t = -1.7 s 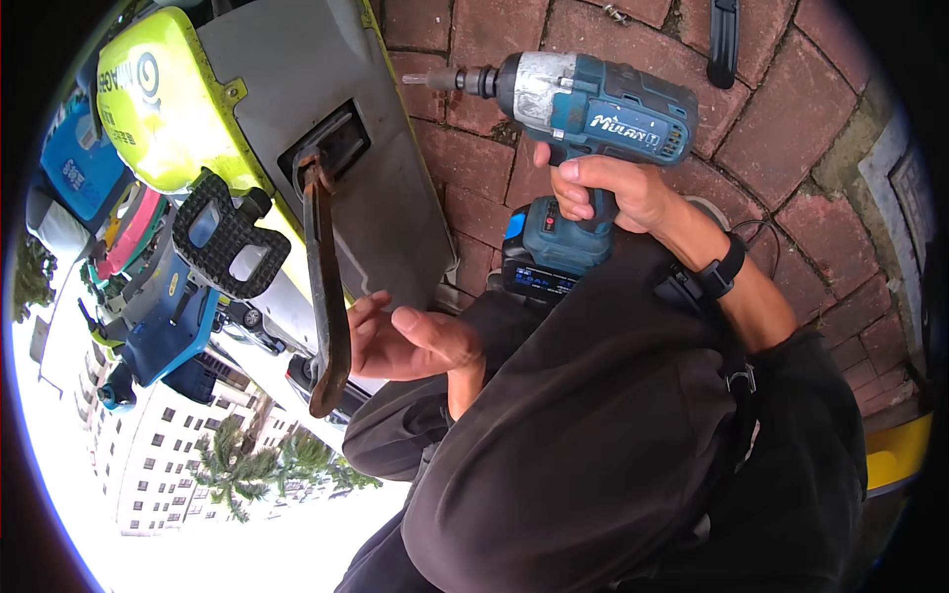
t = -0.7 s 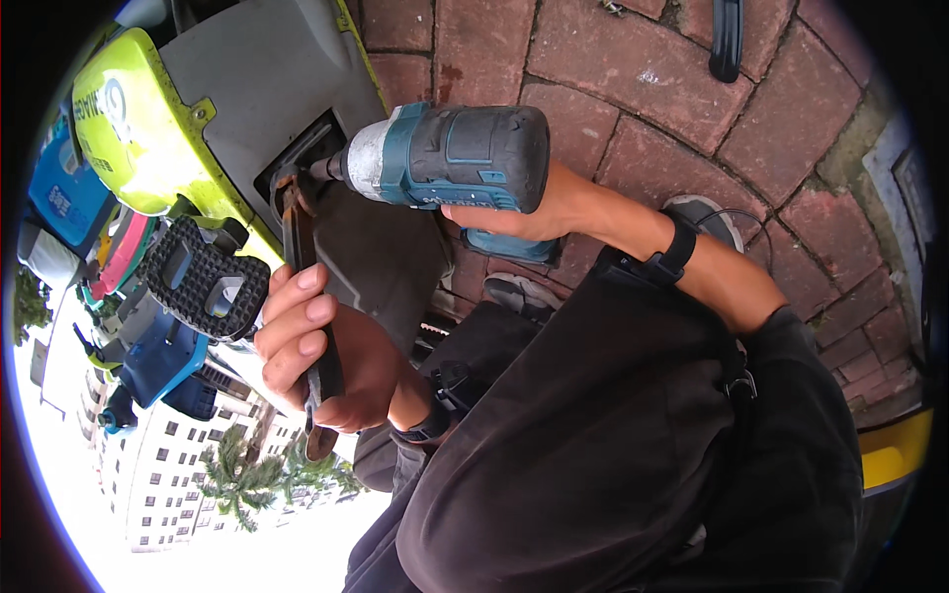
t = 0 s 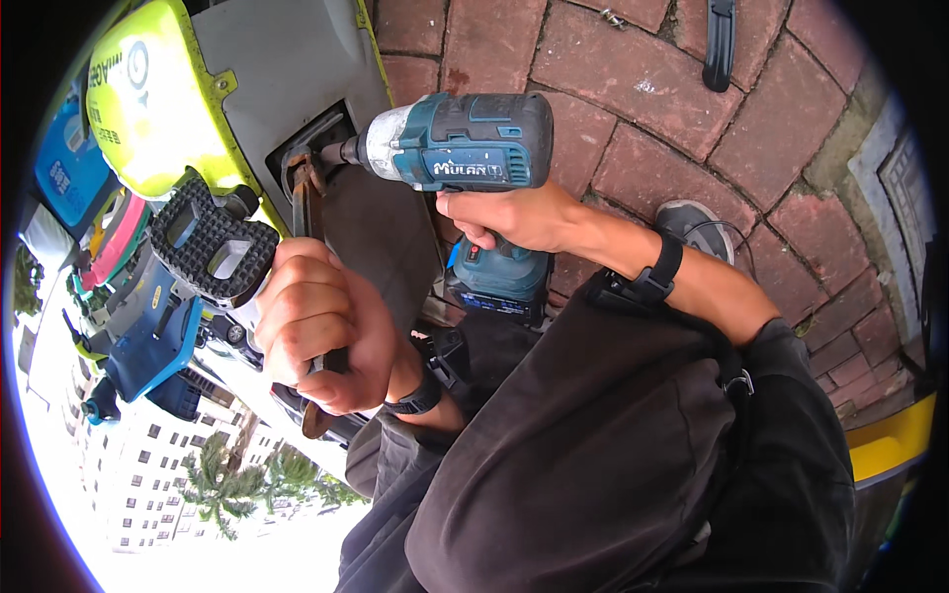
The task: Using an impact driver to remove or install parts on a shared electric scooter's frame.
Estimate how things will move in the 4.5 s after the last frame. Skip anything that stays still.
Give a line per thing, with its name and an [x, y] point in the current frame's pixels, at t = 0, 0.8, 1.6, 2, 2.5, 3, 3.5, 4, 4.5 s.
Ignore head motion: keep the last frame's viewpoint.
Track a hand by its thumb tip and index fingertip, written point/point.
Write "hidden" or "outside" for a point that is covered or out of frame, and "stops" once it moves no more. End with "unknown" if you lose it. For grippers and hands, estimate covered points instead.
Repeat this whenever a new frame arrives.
teal cordless impact driver: [472, 166] [528, 160] [928, 285] [915, 248] hidden hidden hidden hidden hidden
rusty old kickstand: [308, 245] [276, 311] [644, 92] [640, 96] outside outside outside outside hidden
black new kickstand: [719, 36] [719, 36] [719, 36] [719, 36] [719, 36] outside [702, 136] [410, 311] [371, 236]
small silver bolt: hidden hidden hidden [579, 111] [579, 111] [579, 111] [579, 111] [586, 101] [596, 89]
left hand: [315, 390]/[345, 327] [317, 381]/[354, 331] [708, 182]/[700, 172] [721, 167]/[710, 164] outside [731, 43]/[695, 25] [785, 149]/[757, 118] [489, 248]/[492, 291] [302, 239]/[366, 267]
right hand: [438, 208]/[456, 219] [498, 201]/[479, 181] unknown

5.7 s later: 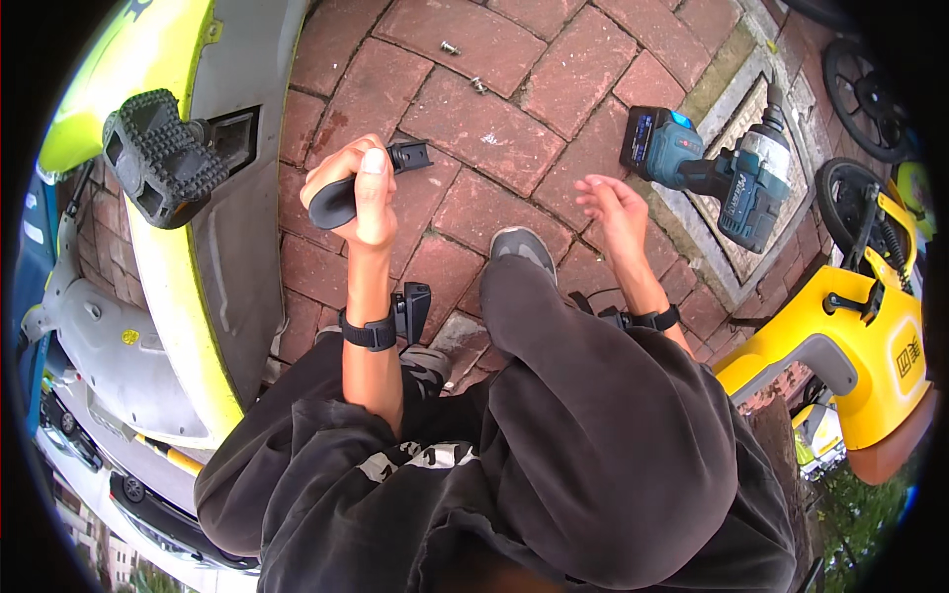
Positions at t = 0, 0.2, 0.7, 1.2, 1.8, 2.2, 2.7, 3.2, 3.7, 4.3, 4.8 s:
teal cordless impact driver: [722, 176] [722, 176] [715, 157] [573, 156] [568, 154] [545, 145] [443, 148] [376, 179] stops
black new kickstand: [363, 175] [377, 175] [364, 173] [358, 154] [400, 77] [423, 69] [382, 152] [294, 182] [284, 190] [281, 176] [282, 185]
small silver bolt: [400, 156] hidden hidden hidden [466, 57] hidden hidden hidden hidden hidden hidden
left hand: [375, 153]/[381, 173] [401, 150]/[405, 143] [408, 139]/[410, 133] [326, 119]/[339, 176] [218, 88]/[273, 189] [281, 98]/[306, 196] [494, 186]/[442, 219] [381, 187]/[344, 225] [380, 202]/[354, 222] [374, 185]/[323, 230] [362, 188]/[323, 227]
right hand: [598, 183]/[592, 178] [681, 191]/[702, 183] [696, 129]/[701, 120] [547, 174]/[537, 165] [541, 184]/[532, 177] [520, 173]/[512, 174] [418, 192]/[392, 180] [355, 213]/[336, 204] [356, 216]/[345, 210] [356, 214]/[347, 207] [360, 212]/[342, 201]

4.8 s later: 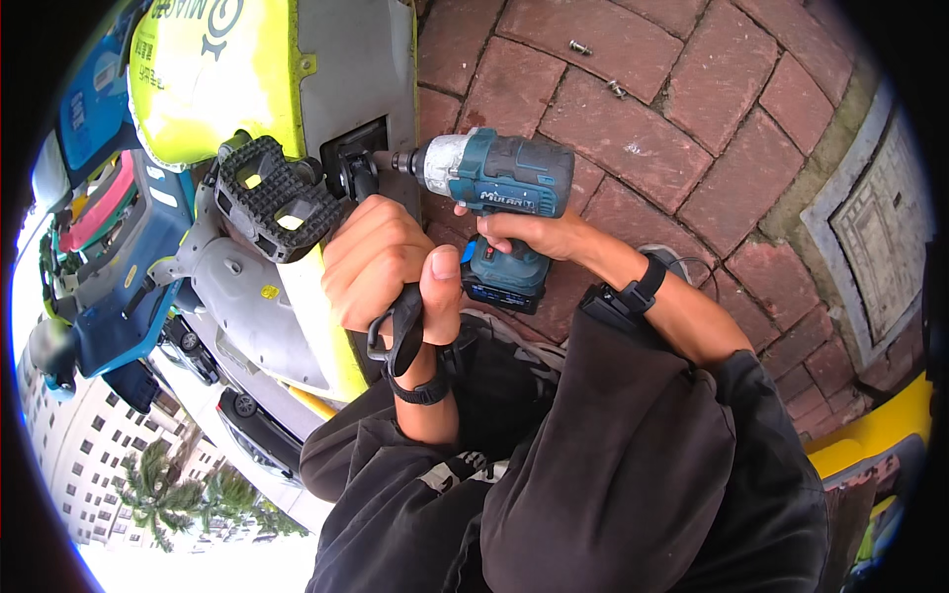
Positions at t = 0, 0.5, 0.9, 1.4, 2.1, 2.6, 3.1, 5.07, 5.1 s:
teal cordless impact driver: [498, 193] [719, 170] [751, 177] [725, 168] [657, 168] [588, 181] [520, 190] [490, 190] [490, 190]
black new kickstand: [380, 234] [384, 260] stops
small silver bolt: [580, 47] [580, 47] [581, 49] [534, 46] [448, 102] [420, 146] [374, 153] stops
left hand: [457, 237]/[426, 266] [550, 158]/[516, 137] [579, 52]/[580, 31] [534, 52]/[539, 46] [440, 116]/[441, 86] [410, 157]/[423, 139] [366, 164]/[376, 147] [530, 276]/[474, 234] [530, 276]/[473, 233]
right hand: [484, 227]/[467, 214] [705, 173]/[678, 145] [744, 171]/[720, 138] [701, 179]/[673, 148] [627, 208]/[599, 181] [573, 221]/[546, 200] [508, 230]/[481, 216] [484, 224]/[464, 206] [484, 222]/[464, 205]

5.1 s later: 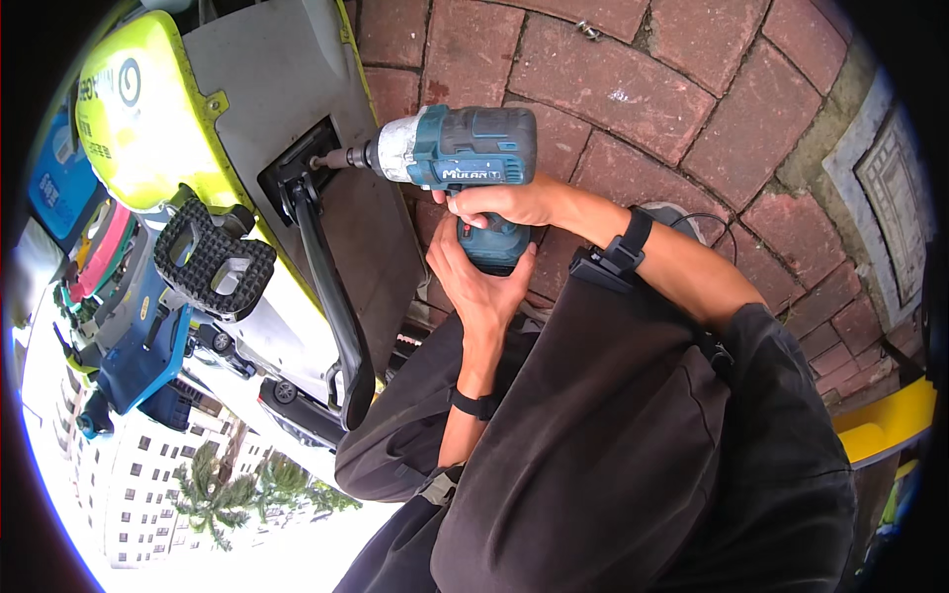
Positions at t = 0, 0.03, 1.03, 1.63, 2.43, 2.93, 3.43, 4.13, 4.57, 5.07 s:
teal cordless impact driver: [463, 166] [463, 166] [774, 138] [691, 136] [605, 145] [534, 163] [497, 160] [484, 152] [481, 156] [472, 162]
small silver bolt: [587, 30] [587, 30] hidden [439, 52] [366, 118] [356, 156] [334, 148] [328, 148] stops
left hand: [525, 250]/[455, 215] [524, 250]/[454, 214] [583, 41]/[583, 22] [430, 64]/[436, 41] [367, 130]/[382, 102] [352, 166]/[363, 152] [328, 157]/[338, 145] [533, 264]/[448, 232] [520, 262]/[445, 235] [518, 262]/[442, 237]
right hand: [457, 208]/[433, 191] [457, 207]/[433, 191] [762, 143]/[730, 93] [658, 171]/[622, 124] [586, 191]/[550, 159] [522, 204]/[492, 190] [486, 197]/[458, 190] [472, 191]/[453, 182] [466, 193]/[450, 186] [456, 196]/[444, 187]

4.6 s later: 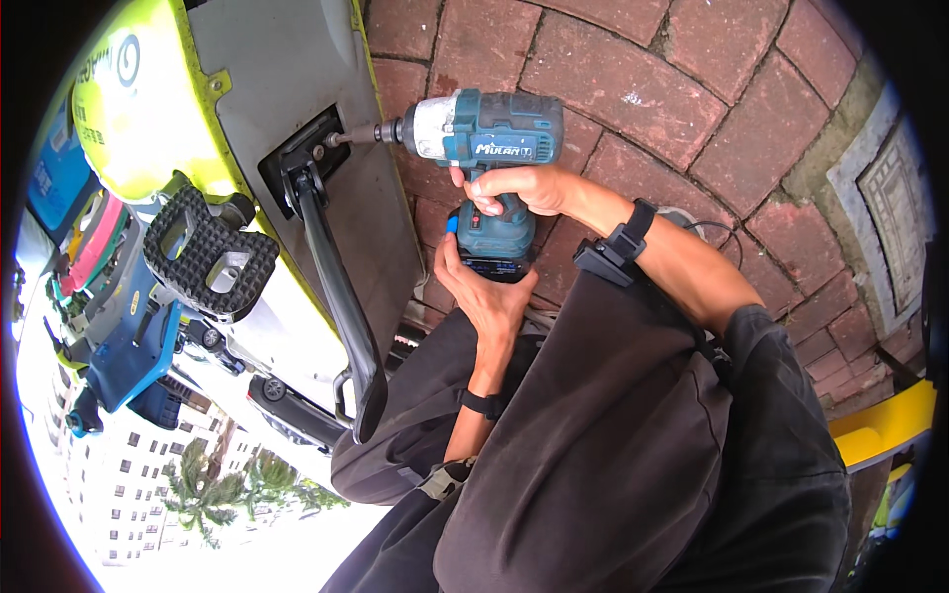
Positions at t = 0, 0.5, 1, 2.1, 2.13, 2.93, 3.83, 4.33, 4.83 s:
teal cordless impact driver: [489, 154] [480, 160] [474, 162] [473, 164] [472, 165] [465, 175] [462, 185] [444, 178] [452, 199]
left hand: [523, 263]/[449, 234] [521, 263]/[446, 236] [518, 261]/[443, 234] [529, 255]/[446, 232] [529, 253]/[448, 229] [514, 305]/[431, 270] [524, 294]/[437, 265] [538, 258]/[450, 231] [496, 361]/[403, 309]
right hand: [475, 191]/[459, 183] [465, 194]/[452, 184] [461, 194]/[442, 182] [466, 202]/[440, 189] [467, 202]/[441, 189] [448, 217]/[438, 212] [454, 231]/[429, 217] [455, 218]/[436, 189] [429, 239]/[415, 233]

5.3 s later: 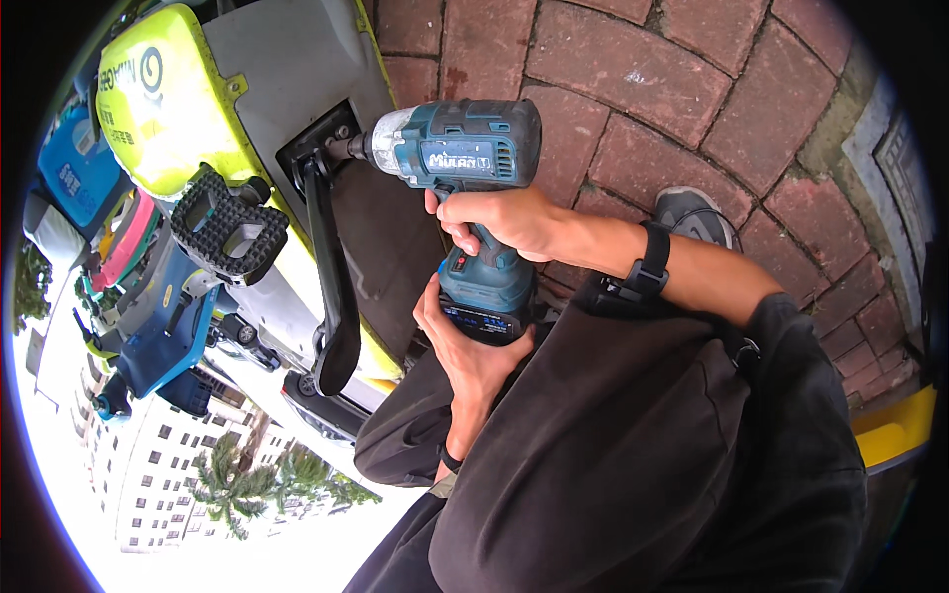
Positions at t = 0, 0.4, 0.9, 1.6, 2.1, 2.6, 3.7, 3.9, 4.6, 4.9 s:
teal cordless impact driver: [466, 175] [473, 172] [718, 85] hidden hidden hidden hidden [912, 436] hidden hidden
rusty old kickstand: hidden hidden hidden hidden outside [613, 51] [478, 474] [340, 529] [299, 536] hidden
left hand: [522, 319]/[432, 277] [535, 311]/[444, 268] [611, 262]/[504, 168] outside outside [643, 137]/[606, 105] [516, 484]/[515, 468] [403, 545]/[418, 523] [321, 531]/[325, 535] [332, 524]/[335, 519]
right hand: [440, 217]/[434, 213] [446, 216]/[430, 205] [691, 65]/[639, 30] unknown

